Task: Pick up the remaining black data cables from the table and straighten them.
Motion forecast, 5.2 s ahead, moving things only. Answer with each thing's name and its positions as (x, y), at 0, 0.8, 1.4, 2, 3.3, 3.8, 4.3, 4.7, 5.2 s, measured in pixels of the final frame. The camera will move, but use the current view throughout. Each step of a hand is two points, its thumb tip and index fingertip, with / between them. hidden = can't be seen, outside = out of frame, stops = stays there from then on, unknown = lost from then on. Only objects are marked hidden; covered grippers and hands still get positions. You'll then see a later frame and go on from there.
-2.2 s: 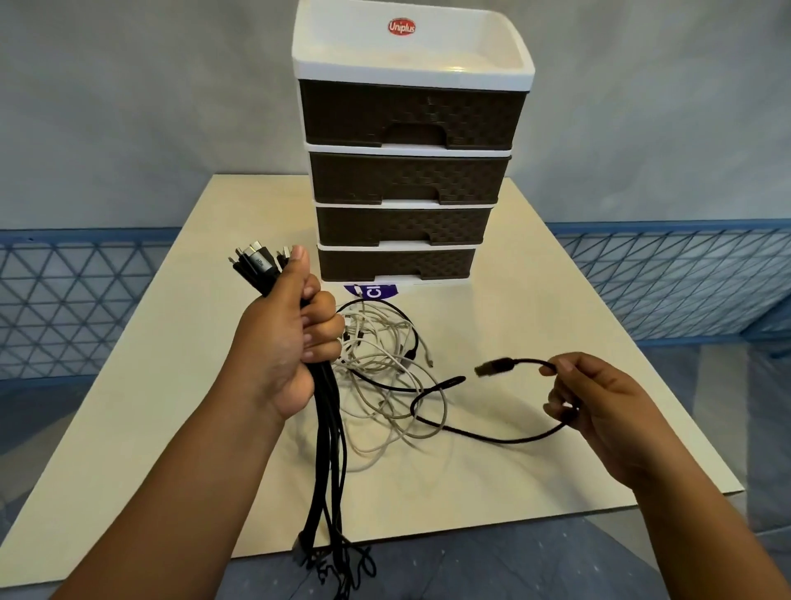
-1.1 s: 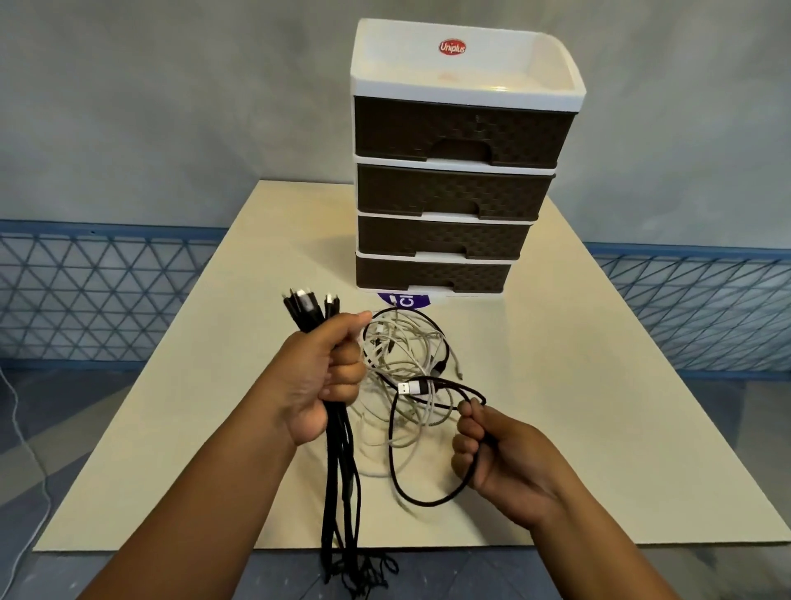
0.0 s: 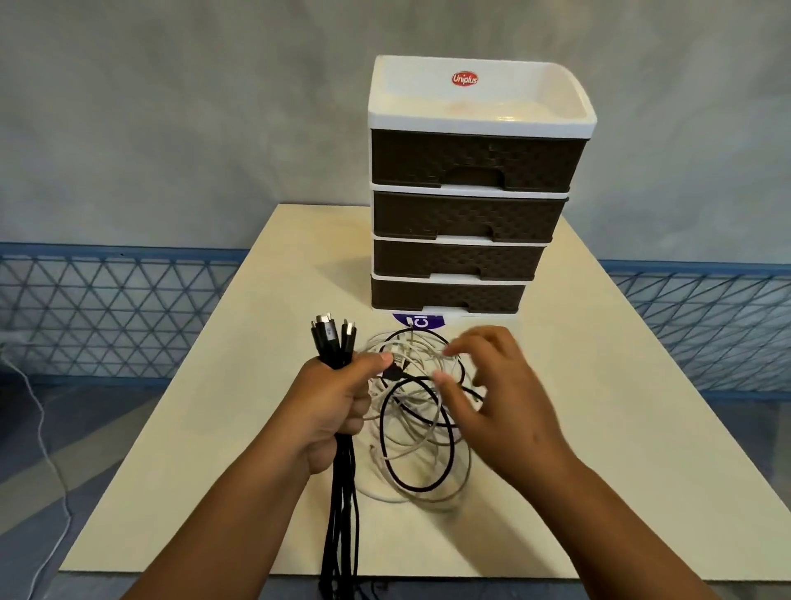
bundle of black cables: (344, 452) (353, 419) (357, 407) (348, 349) (311, 359) (327, 429) outside hidden outside
black USB cable with silver plug: (414, 421) (440, 356) (420, 348) (439, 385) (361, 243) (438, 235) (601, 562) outside hidden
left hand: (388, 359)/(371, 369) (354, 287)/(381, 317) (352, 285)/(372, 300) (278, 187)/(304, 229) (317, 219)/(317, 254) (357, 271)/(363, 305) (474, 467)/(563, 479) unknown
right hand: (431, 372)/(436, 359) (478, 179)/(439, 235) (386, 388)/(396, 406) (432, 397)/(437, 420) (498, 228)/(493, 252) (674, 190)/(611, 236) (654, 555)/(618, 581) outside outside

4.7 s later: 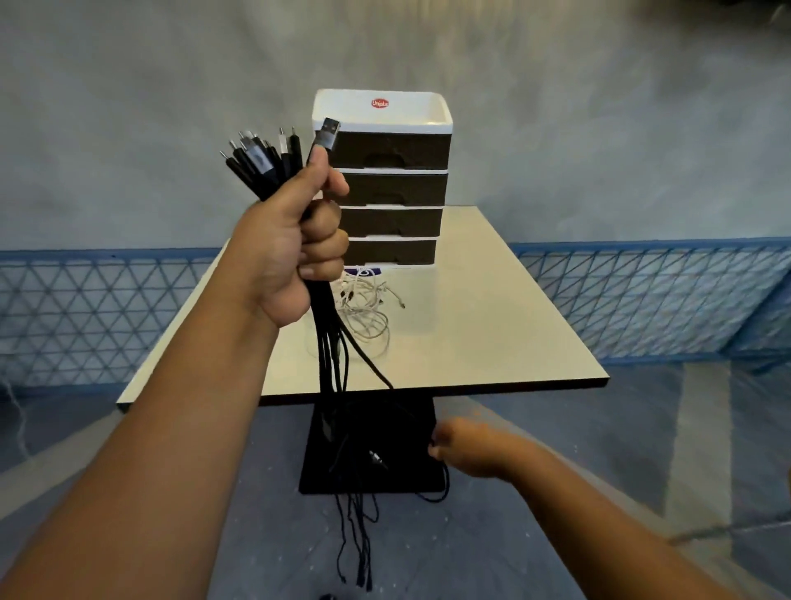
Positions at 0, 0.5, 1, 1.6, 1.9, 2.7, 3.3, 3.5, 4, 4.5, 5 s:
bundle of black cables: (325, 315) (385, 352) (373, 372) (380, 336) (343, 334) (400, 376) (365, 222) (355, 214) (401, 219) (374, 290) (322, 367)
left hand: (321, 156)/(342, 193) (388, 194)/(340, 239) (359, 220)/(340, 284) (344, 146)/(338, 218) (262, 114)/(254, 187) (441, 331)/(427, 357) (354, 115)/(355, 134) (339, 88)/(341, 106) (402, 90)/(398, 109) (380, 199)/(377, 216) (350, 226)/(345, 246)
right hand: (434, 454)/(437, 452) (339, 386)/(379, 418) (338, 435)/(345, 414) (355, 416)/(390, 438) (415, 451)/(440, 466) (396, 382)/(395, 385) (391, 388)/(375, 407) (386, 417)/(366, 418) (377, 293)/(378, 291) (365, 377)/(370, 359) (420, 383)/(416, 397)

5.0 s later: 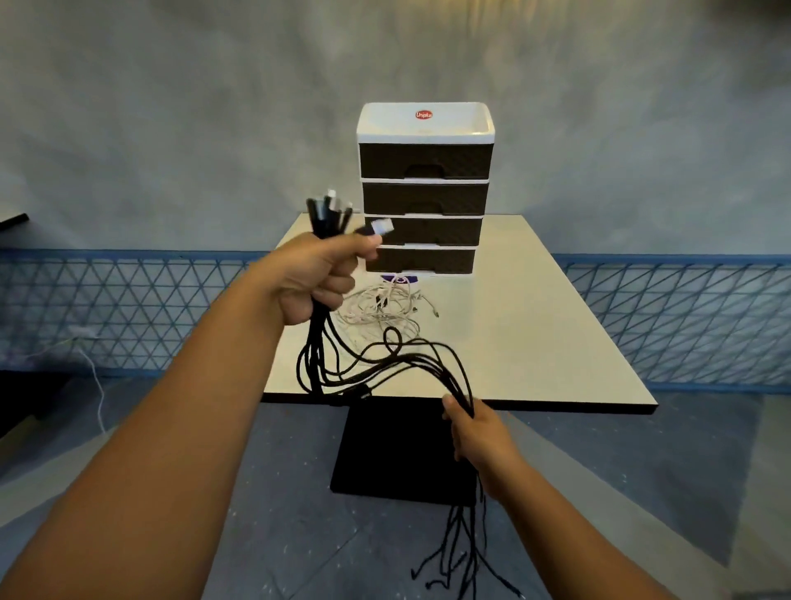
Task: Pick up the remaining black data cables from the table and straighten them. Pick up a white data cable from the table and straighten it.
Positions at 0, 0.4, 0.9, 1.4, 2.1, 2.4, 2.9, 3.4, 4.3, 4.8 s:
bundle of black cables: (346, 371) (369, 308) (371, 299) (321, 263) (332, 265) (336, 265) (343, 265) (340, 269) stops
white data cable: (377, 309) (377, 309) (377, 309) (377, 309) (390, 177) (396, 116) (427, 193) (374, 299) (355, 245) (351, 278)
tangle of white cables: (381, 315) (381, 315) (381, 315) (381, 315) (335, 206) (356, 210) (374, 228) (372, 274) stops
left hand: (378, 238)/(371, 257) (331, 131)/(347, 165) (368, 172)/(346, 198) (307, 165)/(304, 195) (335, 193)/(332, 210) (338, 196)/(337, 210) (348, 198)/(354, 211) (346, 203)/(348, 211) (353, 203)/(360, 226) (352, 210)/(355, 226)
right hand: (444, 394)/(440, 408) (422, 481)/(434, 438) (350, 324)/(364, 337) (381, 323)/(376, 316) (404, 169)/(393, 179) (412, 122)/(399, 126) (396, 136)/(389, 148) (372, 267)/(368, 281) (368, 202)/(360, 218) (341, 239)/(343, 257)

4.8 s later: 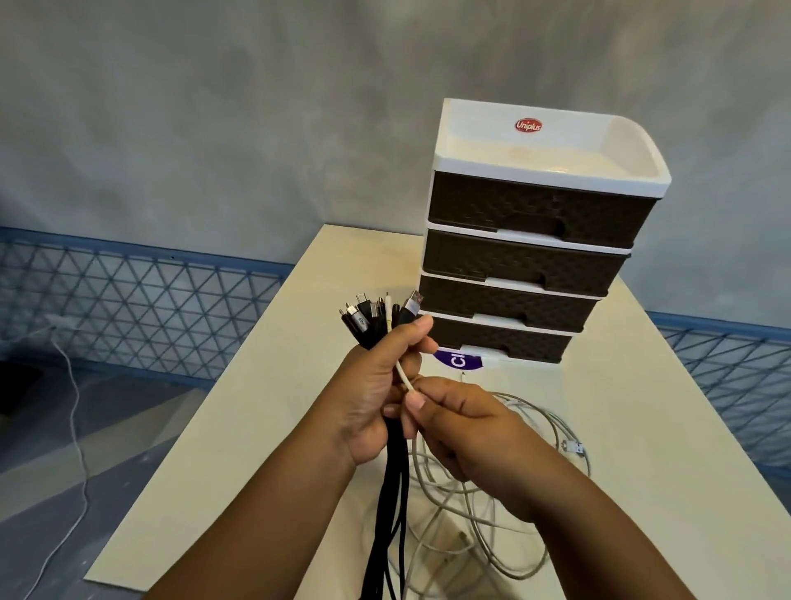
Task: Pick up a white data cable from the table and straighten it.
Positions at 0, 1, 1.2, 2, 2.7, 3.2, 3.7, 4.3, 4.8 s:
bundle of black cables: (395, 452) (424, 440) (455, 461) (416, 427) (401, 416) (440, 434) (405, 417) (392, 401) (386, 406)
white data cable: (414, 452) (573, 270) (536, 301) (489, 297) (526, 237) (507, 233) (456, 344) (440, 322) (456, 267)
left hand: (431, 323)/(435, 355) (477, 297)/(468, 330) (543, 355)/(540, 365) (430, 289)/(441, 317) (402, 273)/(428, 296) (490, 312)/(505, 327) (411, 289)/(411, 314) (378, 265)/(386, 290) (374, 263)/(378, 288)
right hand: (408, 389)/(411, 434) (578, 273)/(585, 284) (532, 273)/(525, 260) (544, 412)/(539, 413) (630, 167)/(622, 173) (540, 183)/(528, 194) (492, 380)/(494, 379) (480, 344)/(479, 349) (543, 236)/(535, 242)

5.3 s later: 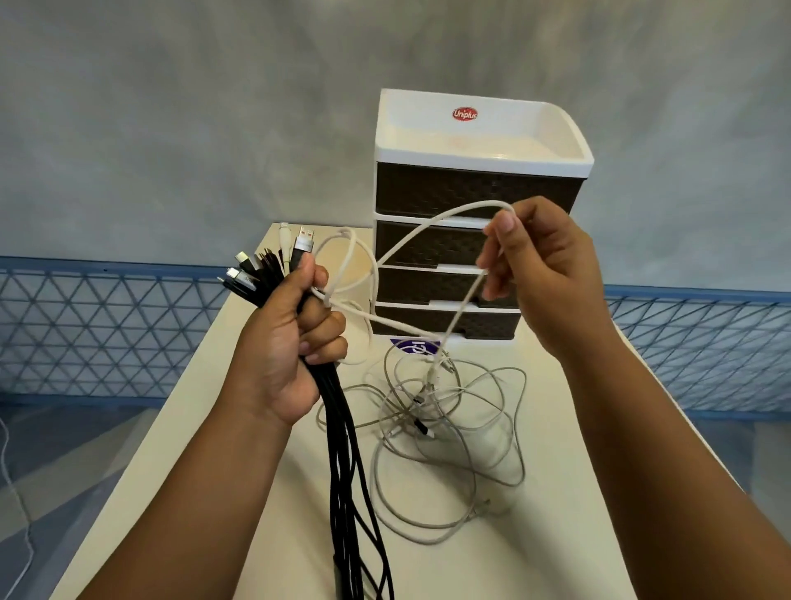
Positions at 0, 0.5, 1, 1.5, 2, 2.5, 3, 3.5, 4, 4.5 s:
bundle of black cables: (335, 402) (328, 468) outside outside outside outside (329, 566) (314, 429) (329, 396) (351, 392)
white data cable: (402, 241) (436, 337) (510, 508) outside outside outside outside (345, 556) (355, 516) (371, 490)
beige cable with black spiral protectors: (414, 414) (414, 414) (414, 414) (414, 414) (414, 414) (414, 414) (414, 414) (407, 407) (405, 303) (407, 339)
left hand: (308, 258)/(320, 283) (369, 317)/(379, 347) (419, 408)/(474, 417) (462, 543)/(566, 580) unknown
right hand: (501, 217)/(487, 233) (468, 376)/(472, 360) (617, 514)/(589, 545) outside outside outside (441, 468)/(432, 459) (409, 413)/(415, 412) (528, 184)/(511, 204) (395, 283)/(378, 268)

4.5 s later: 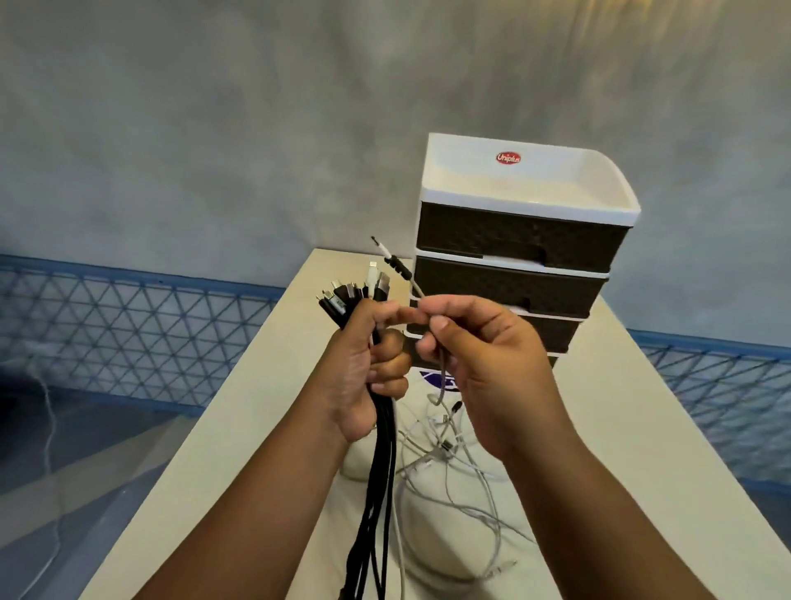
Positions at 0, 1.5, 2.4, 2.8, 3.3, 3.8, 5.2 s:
bundle of black cables: (384, 427) (368, 422) (362, 427) (344, 440) (313, 442) (309, 440) outside
white data cable: (398, 532) (398, 541) (391, 555) (376, 566) (351, 579) (344, 576) outside
beige cable with black spiral protectors: (441, 377) (479, 298) (387, 314) (395, 295) (386, 333) (378, 311) outside
left hand: (397, 300)/(415, 318) (388, 287)/(389, 301) (351, 269)/(382, 277) (337, 278)/(368, 282) (302, 274)/(324, 289) (303, 274)/(327, 288) (463, 527)/(533, 598)
right hand: (435, 323)/(420, 308) (509, 227)/(489, 240) (451, 347)/(450, 359) (492, 234)/(488, 236) (490, 406)/(502, 417) (484, 304)/(470, 343) outside

